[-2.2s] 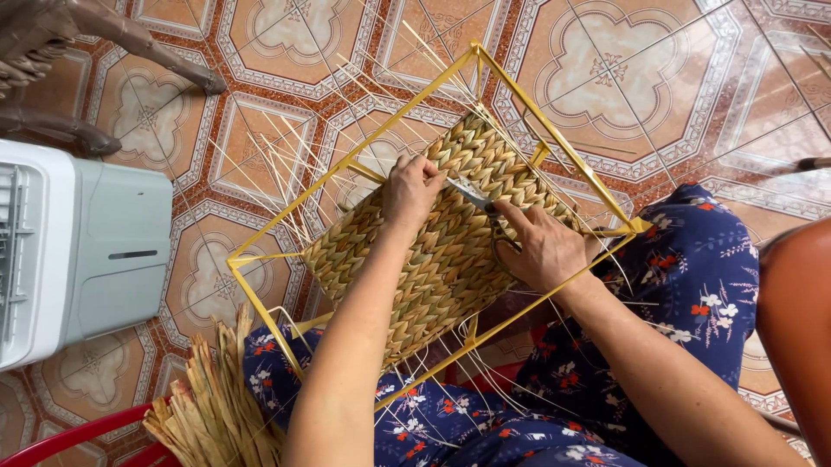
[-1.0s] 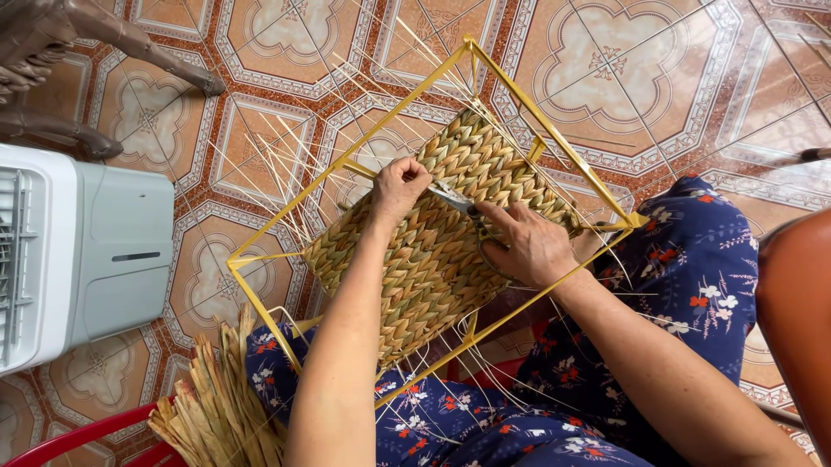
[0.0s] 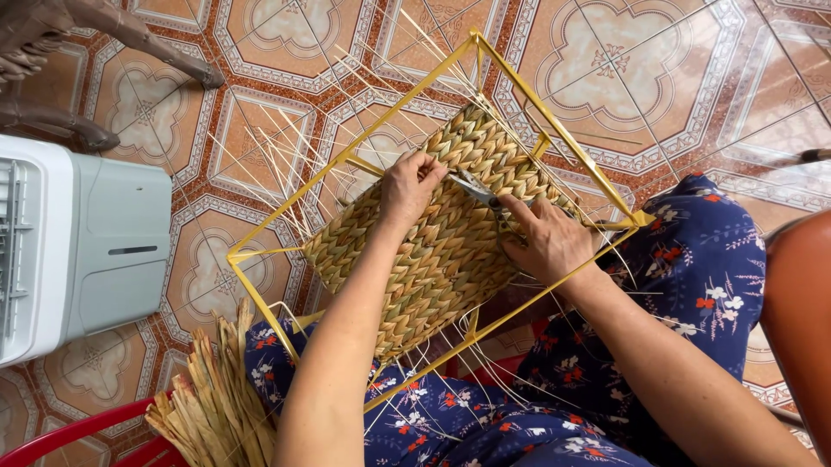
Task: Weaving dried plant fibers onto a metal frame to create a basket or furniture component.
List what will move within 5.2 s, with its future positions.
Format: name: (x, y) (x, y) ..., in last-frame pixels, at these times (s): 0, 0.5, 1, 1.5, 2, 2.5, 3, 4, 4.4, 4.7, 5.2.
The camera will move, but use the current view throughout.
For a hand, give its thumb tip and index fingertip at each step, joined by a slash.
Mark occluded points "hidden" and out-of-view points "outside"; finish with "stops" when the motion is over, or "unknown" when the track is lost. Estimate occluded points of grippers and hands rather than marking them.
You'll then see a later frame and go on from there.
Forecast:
metal scissors: (491, 200) (483, 205) (509, 209) (500, 205) (529, 208) (514, 229) (505, 235) (536, 210) (522, 204) (514, 202) (546, 204)
left hand: (444, 170)/(435, 173) (436, 157)/(433, 162) (468, 167)/(470, 161) (465, 168)/(462, 166) (449, 187)/(448, 186) (460, 200)/(455, 197) (462, 204)/(456, 202) (494, 157)/(485, 156) (488, 159)/(483, 160) (486, 156)/(482, 157) (263, 259)/(238, 243)
right hand: (504, 248)/(505, 198) (500, 244)/(498, 199) (516, 254)/(526, 206) (506, 248)/(513, 203) (532, 249)/(542, 208) (527, 272)/(530, 225) (525, 272)/(515, 229) (538, 250)/(552, 213) (527, 246)/(540, 203) (520, 242)/(527, 200) (542, 227)/(561, 189)

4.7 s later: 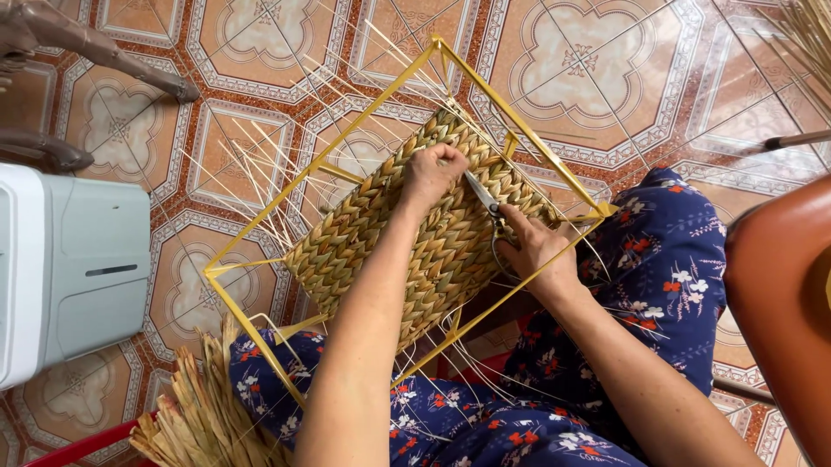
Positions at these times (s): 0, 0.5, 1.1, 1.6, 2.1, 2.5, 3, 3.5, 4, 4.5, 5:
yellow metal basket frame with woven panel: (415, 235) (405, 239) (394, 255) (419, 246) (419, 244) (420, 241) (421, 240) (429, 239) (425, 245) (414, 239) (413, 237)
metal scissors: (493, 208) (525, 209) (449, 220) (435, 209) (432, 203) (431, 214) (422, 215) (421, 211) (423, 218) (399, 255) (387, 259)
left hand: (464, 163)/(460, 164) (241, 277)/(214, 262) (275, 320)/(202, 293) (393, 205)/(376, 190) (387, 185)/(375, 185) (332, 212)/(325, 201) (374, 191)/(361, 189) (392, 178)/(364, 188) (381, 195)/(366, 192) (333, 235)/(340, 245) (343, 239)/(349, 241)
right hand: (501, 247)/(506, 205) (521, 231)/(538, 193) (469, 254)/(464, 212) (458, 245)/(448, 200) (455, 238)/(441, 196) (449, 246)/(439, 204) (441, 250)/(430, 208) (435, 243)/(428, 204) (444, 249)/(434, 209) (428, 285)/(407, 241) (413, 288)/(388, 251)

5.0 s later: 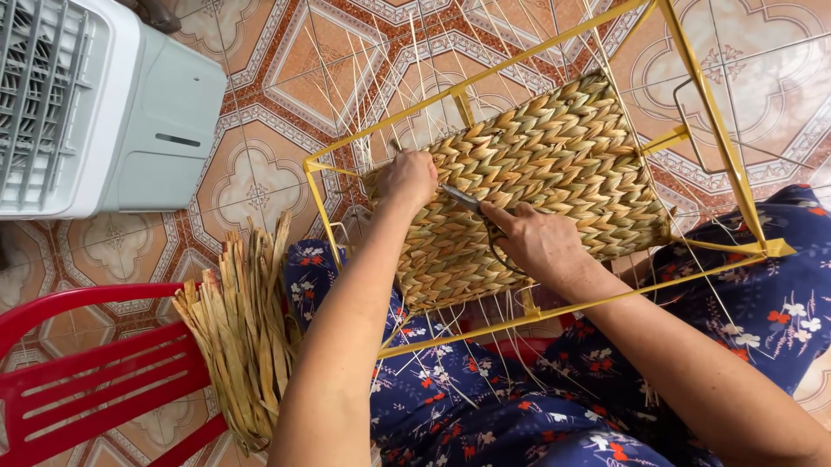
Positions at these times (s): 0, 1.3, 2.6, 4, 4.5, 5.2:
metal scissors: (479, 208) (499, 192) (520, 226) (489, 207) (456, 217) (453, 235)
left hand: (429, 176)/(433, 181) (455, 161)/(451, 160) (471, 195)/(470, 195) (360, 165)/(354, 166) (383, 210)/(367, 218) (402, 237)/(394, 228)
right hand: (495, 244)/(483, 200) (513, 230)/(510, 182) (540, 267)/(530, 220) (509, 239)/(496, 194) (481, 247)/(459, 204) (484, 261)/(452, 220)

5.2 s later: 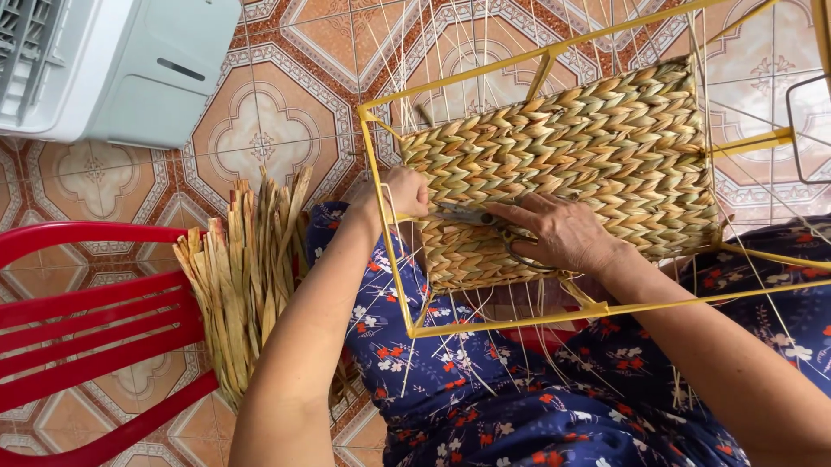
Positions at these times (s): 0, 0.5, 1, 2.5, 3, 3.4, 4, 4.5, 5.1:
metal scissors: (486, 218) (484, 218) (479, 222) (512, 222) (585, 184) (682, 172) (502, 229) (501, 228) (494, 237)
left hand: (426, 212)/(418, 202) (434, 199)/(428, 196) (434, 194)/(429, 192) (446, 184)/(438, 182) (385, 233)/(382, 219) (438, 238)/(439, 217) (441, 221)/(439, 220) (439, 221)/(433, 224) (433, 230)/(431, 226)
right hand: (514, 249)/(488, 201) (511, 251)/(490, 205) (505, 258)/(488, 209) (542, 255)/(520, 212) (598, 229)/(594, 184) (672, 213)/(698, 160) (537, 259)/(506, 216) (536, 256)/(506, 216) (528, 264)/(494, 228)

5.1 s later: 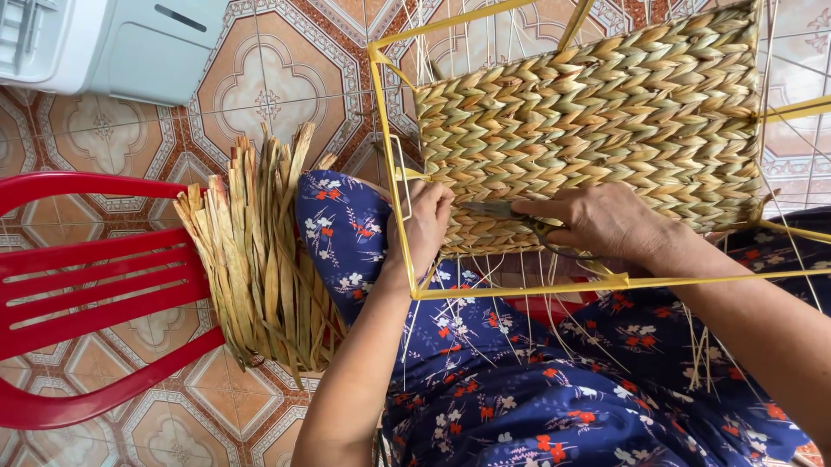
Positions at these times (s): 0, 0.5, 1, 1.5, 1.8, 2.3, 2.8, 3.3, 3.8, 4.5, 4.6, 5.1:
yellow metal basket frame with woven panel: (587, 137) (587, 135) (588, 133) (582, 142) (591, 142) (620, 140) (620, 140) (607, 137) (602, 136) (619, 137) stops
metal scissors: (513, 210) (511, 210) (507, 209) (564, 217) (617, 178) (617, 156) (708, 135) (706, 133) (710, 125) (689, 180) (684, 177) (676, 166)
left hand: (448, 201)/(446, 197) (453, 203)/(450, 200) (452, 204)/(449, 202) (457, 196)/(444, 197) (450, 206)/(444, 198) (352, 172)/(340, 152) (575, 175)/(582, 125) (601, 198)/(603, 172) (588, 195)/(591, 173) (543, 220)/(544, 195) (518, 230)/(518, 205) (534, 291)/(537, 267)
right hand: (548, 240)/(513, 200) (546, 238)/(512, 200) (537, 237)/(506, 198) (594, 252)/(568, 209) (621, 223)/(616, 170) (621, 200)/(628, 145) (683, 178)/(718, 133) (684, 170)/(722, 127) (681, 168)/(721, 122) (674, 219)/(701, 171) (669, 219)/(695, 172) (660, 211)/(686, 163)

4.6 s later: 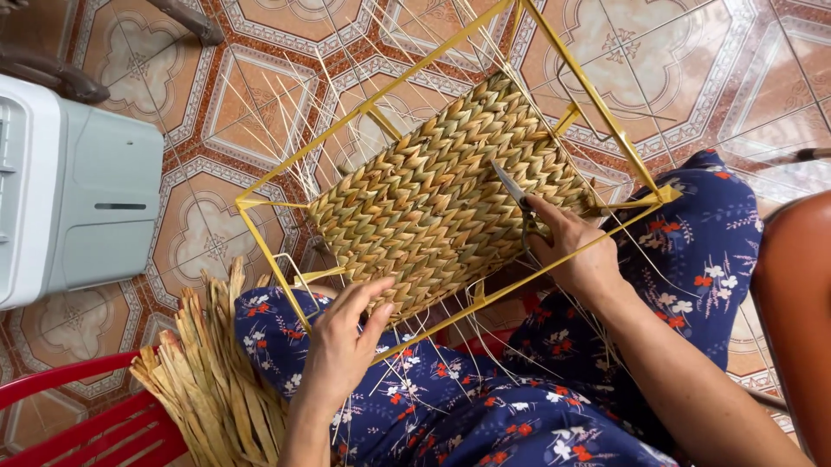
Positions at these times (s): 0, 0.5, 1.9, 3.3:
yellow metal basket frame with woven panel: (452, 197) (443, 197) (449, 201) (425, 204)
metal scissors: (525, 204) (519, 195) (565, 237) hidden
left hand: (392, 305)/(391, 282) (421, 353)/(417, 331) (421, 335)/(417, 314) (324, 356)/(348, 323)
right hand: (529, 241)/(531, 196) (525, 234)/(525, 190) (562, 274)/(577, 234) (705, 266)/(735, 214)

